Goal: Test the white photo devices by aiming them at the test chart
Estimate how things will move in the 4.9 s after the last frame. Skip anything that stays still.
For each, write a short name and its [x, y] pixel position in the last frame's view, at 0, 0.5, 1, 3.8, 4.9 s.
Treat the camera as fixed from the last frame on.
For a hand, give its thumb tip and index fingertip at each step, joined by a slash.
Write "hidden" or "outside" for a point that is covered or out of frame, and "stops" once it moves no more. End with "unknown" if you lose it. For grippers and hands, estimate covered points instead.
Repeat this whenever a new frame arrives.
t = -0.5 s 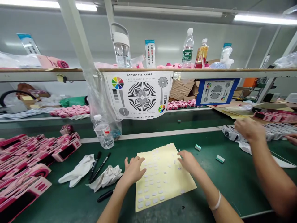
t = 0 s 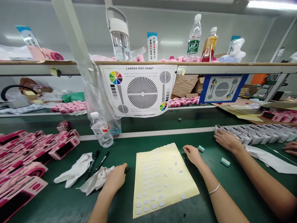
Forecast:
yellow sticker sheet: [162, 178] [162, 178] [162, 178] [162, 178] [159, 210]
long black marker: [120, 177] [109, 178] stops
small white plastic piece: [185, 150] [160, 172] [132, 171] hidden [104, 176]
left hand: [122, 174]/[127, 171] [162, 181]/[165, 173] [131, 170]/[135, 171] [122, 166]/[125, 162] outside/[149, 199]
right hand: [212, 131]/[209, 130] [156, 175]/[161, 173] [175, 159]/[175, 153] [170, 111]/[170, 111] [190, 168]/[188, 164]

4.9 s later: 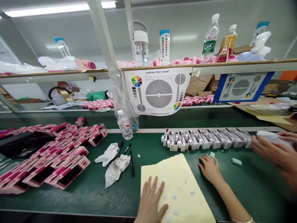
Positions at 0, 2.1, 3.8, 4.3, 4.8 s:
yellow sticker sheet: [173, 193] [179, 164] stops
white digital camera: hidden [164, 134] [174, 144] [161, 140] [183, 138]
left hand: [165, 204]/[165, 183] [164, 140]/[161, 134] [165, 156]/[177, 137] [166, 143]/[177, 130] [166, 138]/[174, 125]

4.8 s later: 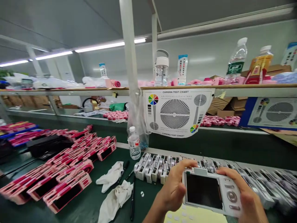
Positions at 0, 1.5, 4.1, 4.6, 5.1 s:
white digital camera: [212, 192] [223, 205] [177, 162] [179, 169] [181, 175]
left hand: [188, 194]/[197, 164] [205, 213]/[202, 173] [176, 171]/[169, 157] unknown
right hand: [250, 195]/[221, 175] outside/[231, 189] unknown

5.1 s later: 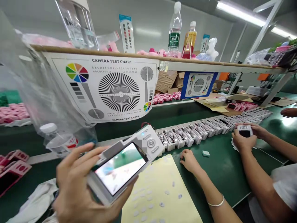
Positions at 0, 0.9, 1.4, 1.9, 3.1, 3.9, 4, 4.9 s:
white digital camera: [126, 164] [144, 177] [127, 165] [140, 169] [149, 153] [152, 152] [147, 153] [151, 161]
small black memory card: [181, 159] [184, 160] [187, 164] [173, 172] hidden hidden hidden hidden
left hand: [131, 174]/[102, 156] [125, 218]/[134, 162] [92, 191]/[124, 160] [137, 186]/[116, 153] [149, 169]/[138, 152] [151, 166]/[134, 146] [147, 168]/[131, 145] [145, 180]/[129, 149]
right hand: [180, 160]/[181, 160] [184, 161]/[181, 163] [189, 162]/[192, 164] [175, 169]/[190, 171] [172, 149]/[168, 131] [171, 146]/[168, 129] [169, 149]/[167, 128] [172, 154]/[168, 133]

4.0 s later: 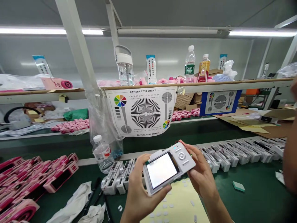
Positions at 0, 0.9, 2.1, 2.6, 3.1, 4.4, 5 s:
white digital camera: [168, 167] [171, 176] [163, 187] [181, 196] [186, 192] [173, 188] [174, 188]
left hand: [168, 181]/[155, 158] [167, 192]/[153, 162] [159, 207]/[145, 173] [177, 214]/[165, 178] [163, 193]/[159, 196] [168, 208]/[153, 168] [171, 211]/[159, 172]
right hand: [188, 166]/[186, 146] [191, 172]/[187, 151] unknown

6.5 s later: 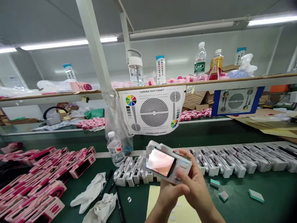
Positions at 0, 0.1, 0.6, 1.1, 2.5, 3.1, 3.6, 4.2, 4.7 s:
white digital camera: [167, 164] [164, 164] [164, 164] [165, 162] [180, 178] [171, 163] [166, 169] [164, 168] [172, 164]
left hand: [177, 184]/[175, 153] [183, 177]/[178, 157] [181, 171]/[175, 156] [181, 170]/[176, 153] [180, 197]/[161, 159] [165, 180]/[156, 146] [185, 184]/[184, 166] [184, 188]/[184, 170] [173, 188]/[158, 144]
right hand: [179, 168]/[180, 152] [174, 170]/[175, 154] [173, 169]/[174, 156] [175, 165]/[177, 152] [198, 173]/[192, 150] [185, 173]/[185, 152] [175, 178]/[175, 158] [175, 180]/[176, 158] [185, 165]/[184, 146]

